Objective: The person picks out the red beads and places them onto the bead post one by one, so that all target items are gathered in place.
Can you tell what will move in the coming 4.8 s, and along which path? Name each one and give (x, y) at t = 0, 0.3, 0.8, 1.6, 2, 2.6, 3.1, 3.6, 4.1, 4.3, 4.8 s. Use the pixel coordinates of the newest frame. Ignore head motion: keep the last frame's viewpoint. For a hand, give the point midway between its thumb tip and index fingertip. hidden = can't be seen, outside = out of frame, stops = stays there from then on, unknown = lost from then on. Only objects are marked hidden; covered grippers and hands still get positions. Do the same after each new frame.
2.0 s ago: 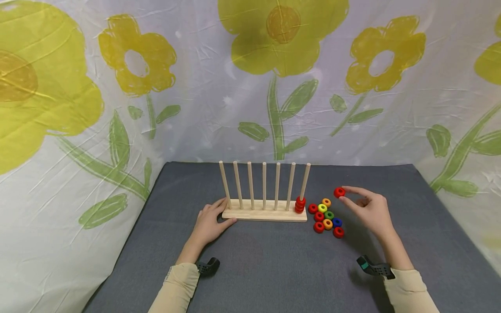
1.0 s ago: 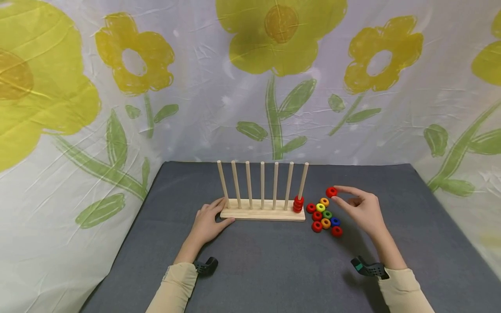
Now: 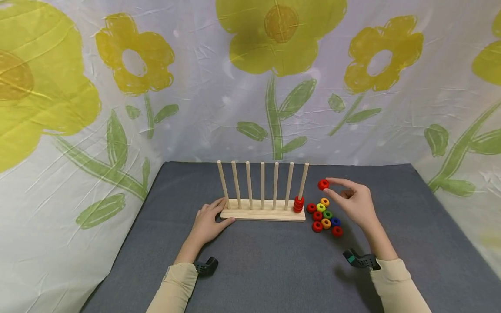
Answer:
red ring bead: (323, 184) (321, 182) (320, 174) (321, 163) (318, 161) (310, 159) (307, 161) (306, 164) (306, 165) (300, 195) (300, 195)
right hand: (317, 185) (315, 182) (315, 176) (316, 166) (314, 163) (306, 161) (303, 164) (302, 166) stops

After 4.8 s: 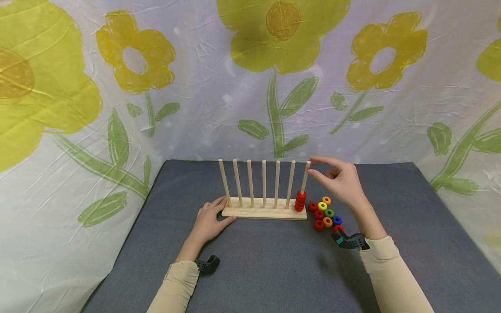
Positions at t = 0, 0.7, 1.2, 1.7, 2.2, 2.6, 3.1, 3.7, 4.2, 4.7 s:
right hand: (302, 166) (308, 178) (310, 191) (313, 203) (315, 212) (316, 217) (316, 219) (313, 219) (311, 223) (307, 228)

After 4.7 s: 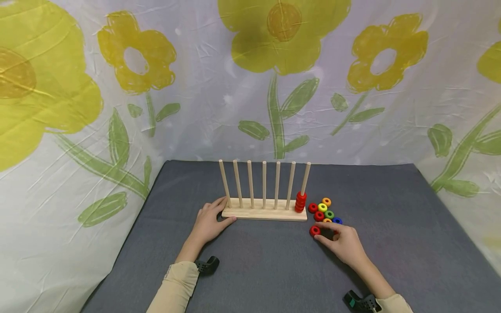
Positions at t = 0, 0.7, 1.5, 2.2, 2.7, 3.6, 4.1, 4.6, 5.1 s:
red ring bead: (315, 230) (313, 231) (324, 217) (327, 202) (324, 198) (318, 183) (318, 176) (318, 171) (319, 166)
right hand: (307, 229) (306, 231) (316, 216) (319, 202) (317, 197) (312, 183) (311, 176) (312, 172) (312, 167)

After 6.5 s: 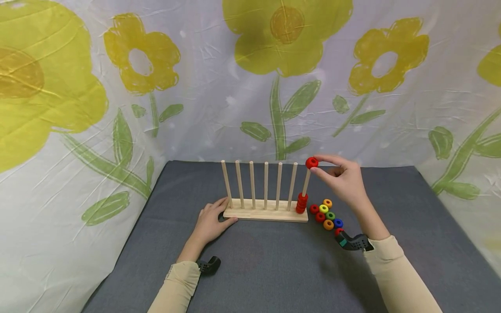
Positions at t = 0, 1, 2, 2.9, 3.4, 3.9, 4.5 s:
red ring bead: (312, 163) (304, 193) stops
right hand: (306, 164) (302, 167) (314, 177) (332, 194) (340, 206) (341, 217) (336, 223)

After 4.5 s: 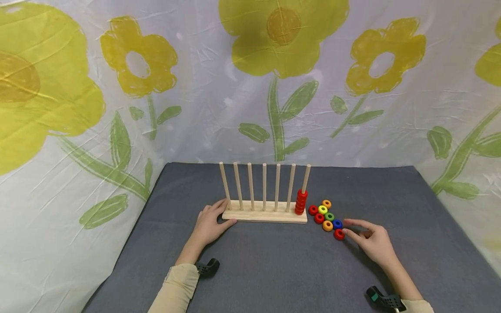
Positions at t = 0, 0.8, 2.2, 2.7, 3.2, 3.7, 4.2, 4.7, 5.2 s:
red ring bead: (339, 235) (339, 235) (340, 234) (343, 231) (345, 225) (343, 222) (341, 216) (337, 210) (334, 203)
right hand: (335, 224) (333, 231) (331, 234) (335, 230) (337, 225) (335, 221) (333, 216) (330, 211) (327, 204)

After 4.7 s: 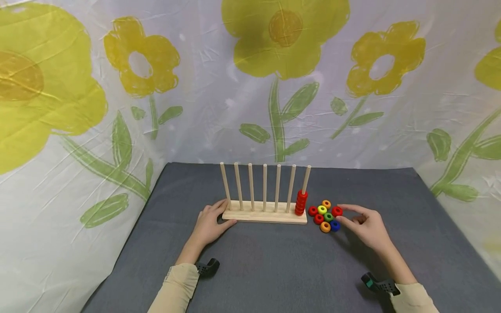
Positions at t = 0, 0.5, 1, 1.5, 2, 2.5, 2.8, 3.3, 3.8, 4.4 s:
red ring bead: (337, 211) (334, 204) (330, 196) (325, 187) (323, 179) (320, 172) (319, 168) (318, 164) (313, 163) (310, 165)
right hand: (330, 212) (327, 205) (323, 198) (319, 188) (316, 181) (314, 173) (313, 170) (312, 166) (308, 165) (303, 166)

